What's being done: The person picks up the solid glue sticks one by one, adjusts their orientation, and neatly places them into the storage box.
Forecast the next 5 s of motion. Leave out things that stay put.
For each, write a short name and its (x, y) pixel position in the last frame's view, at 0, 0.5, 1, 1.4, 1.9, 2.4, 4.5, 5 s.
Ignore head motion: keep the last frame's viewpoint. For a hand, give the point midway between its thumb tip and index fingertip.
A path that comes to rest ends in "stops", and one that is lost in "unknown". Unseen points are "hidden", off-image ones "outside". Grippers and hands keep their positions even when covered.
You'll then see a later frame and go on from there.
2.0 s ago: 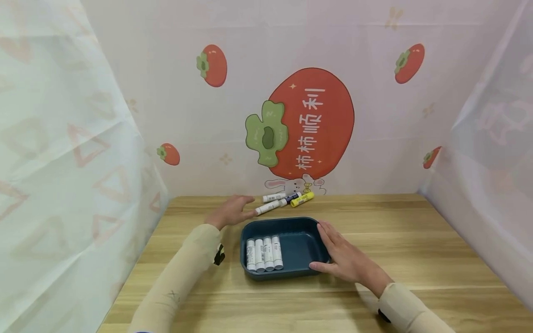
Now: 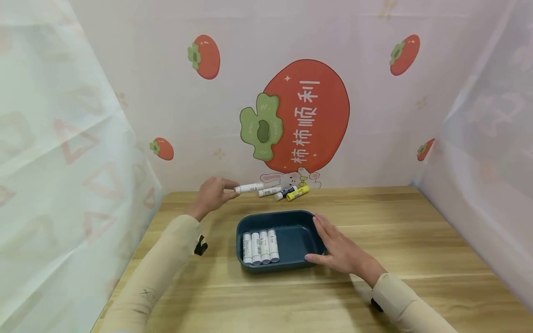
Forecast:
white glue stick: (249, 188) (252, 200) (263, 201) (266, 197) (268, 198) (280, 209) (282, 244) (282, 244)
left hand: (235, 191) (236, 205) (247, 208) (251, 206) (255, 209) (251, 235) unknown
right hand: (306, 237) (303, 235) (270, 213) (265, 199) (266, 197) (276, 208) (278, 244) (282, 236)

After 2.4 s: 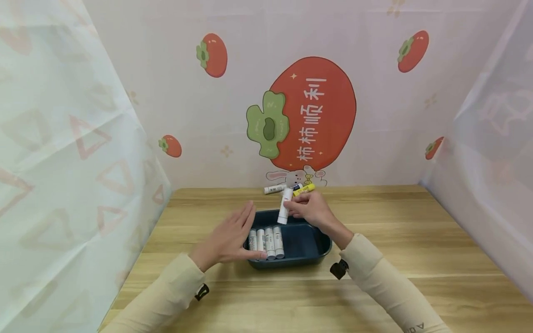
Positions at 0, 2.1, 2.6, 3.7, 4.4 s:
white glue stick: (285, 206) (287, 241) stops
right hand: (281, 205) (283, 241) (288, 233) unknown

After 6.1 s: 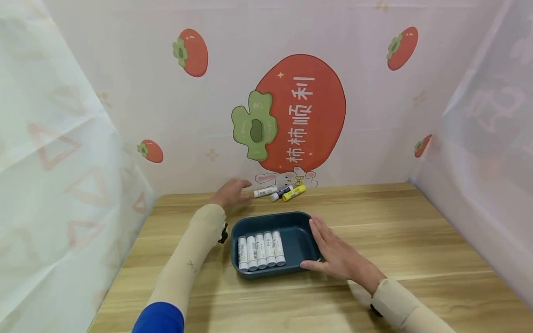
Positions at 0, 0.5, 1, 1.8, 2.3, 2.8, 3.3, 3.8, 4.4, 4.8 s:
white glue stick: (266, 191) (266, 191) (266, 191) (263, 191) (261, 184) (256, 186) (255, 193) (265, 192) (269, 202) (281, 218)
left hand: (248, 191) (252, 193) (254, 196) (250, 192) (246, 186) (240, 191) (239, 201) (252, 205) (257, 216) (247, 241)

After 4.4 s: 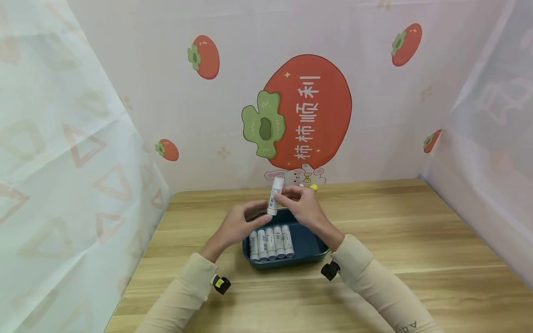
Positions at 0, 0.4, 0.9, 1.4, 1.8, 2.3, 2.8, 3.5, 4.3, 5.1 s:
white glue stick: (276, 196) (288, 212) (297, 233) (295, 239) stops
yellow glue stick: (311, 189) (311, 189) (311, 189) (311, 189) (311, 189) (311, 189) (311, 189) (303, 193) (304, 190) (288, 207)
left hand: (265, 210) (256, 234) (254, 241) stops
right hand: (272, 195) (284, 215) (295, 235) (292, 235) (292, 238) (295, 219) (306, 193) (303, 197) (305, 194) (291, 209)

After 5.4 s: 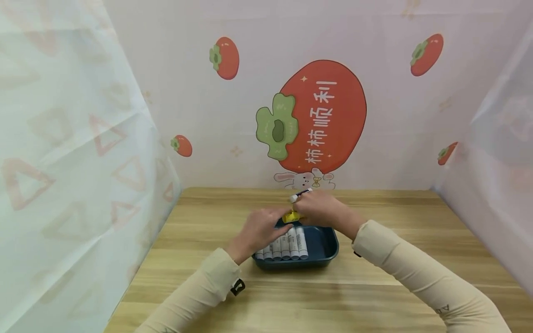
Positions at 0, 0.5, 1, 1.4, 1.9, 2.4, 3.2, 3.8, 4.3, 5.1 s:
yellow glue stick: (293, 216) (287, 199) (289, 194) (292, 199) (310, 224) (311, 237) stops
left hand: (289, 220) (275, 205) (278, 201) (282, 209) (269, 230) unknown
right hand: (296, 219) (294, 200) (290, 196) (288, 198) (306, 228) (306, 236) (306, 233) (313, 205) (307, 197) (299, 198)

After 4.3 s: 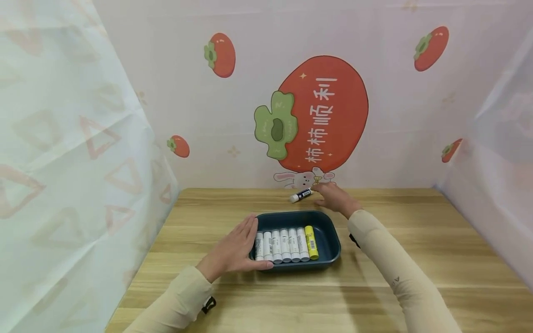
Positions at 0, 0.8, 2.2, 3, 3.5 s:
dark glue stick with white ends: (301, 195) (300, 195) (315, 201) (320, 234) (320, 242)
right hand: (308, 197) (299, 198) (314, 207) (314, 235) (313, 240)

